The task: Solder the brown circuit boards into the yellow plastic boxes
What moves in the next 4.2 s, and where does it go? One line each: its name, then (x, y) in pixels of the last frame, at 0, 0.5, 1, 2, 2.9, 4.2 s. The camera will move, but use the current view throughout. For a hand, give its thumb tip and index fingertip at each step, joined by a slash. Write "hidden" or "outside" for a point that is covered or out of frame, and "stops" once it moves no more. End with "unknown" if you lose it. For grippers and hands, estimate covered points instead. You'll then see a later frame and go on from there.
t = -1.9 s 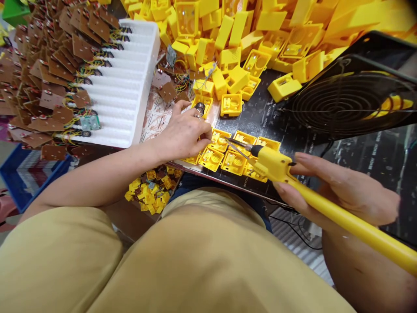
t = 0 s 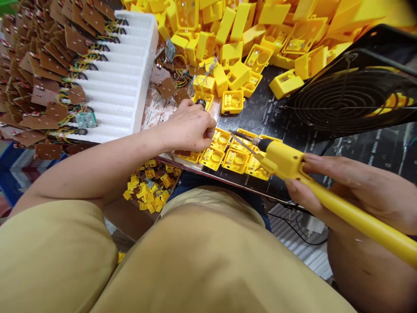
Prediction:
yellow soldering gun: hidden (297, 135) (263, 135) (307, 129) (354, 114) (348, 139)
brown circuit board with wires: (167, 88) (167, 88) (167, 88) (231, 64) (253, 152) (239, 179)
left hand: (205, 139)/(203, 142) (206, 138)/(203, 140) (233, 107)/(232, 107) (227, 79)/(227, 73) (210, 113)/(217, 117) (257, 164)/(239, 173)

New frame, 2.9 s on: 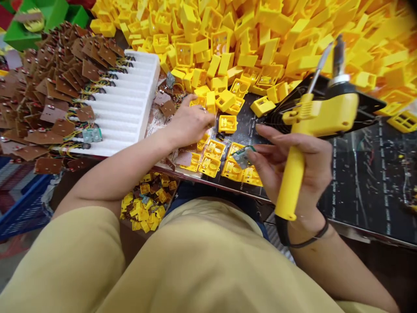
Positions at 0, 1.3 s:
yellow soldering gun: (309, 126) (310, 143)
brown circuit board with wires: (248, 155) (238, 180)
left hand: (207, 128)/(212, 132) (250, 167)/(237, 177)
right hand: (244, 158)/(272, 140) (253, 170)/(281, 155)

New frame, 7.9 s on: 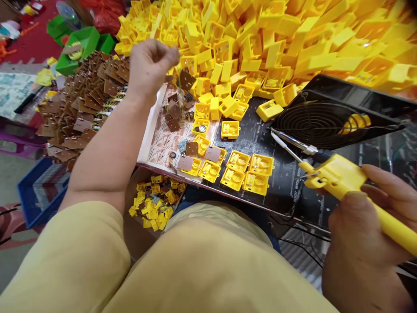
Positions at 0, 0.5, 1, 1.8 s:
yellow soldering gun: hidden (326, 178) (233, 84) (295, 79)
brown circuit board with green module: (186, 80) (195, 78) (219, 90) (245, 108)
left hand: (192, 59)/(176, 70) (182, 53)/(180, 68) (207, 77)/(217, 80) (227, 118)/(231, 111)

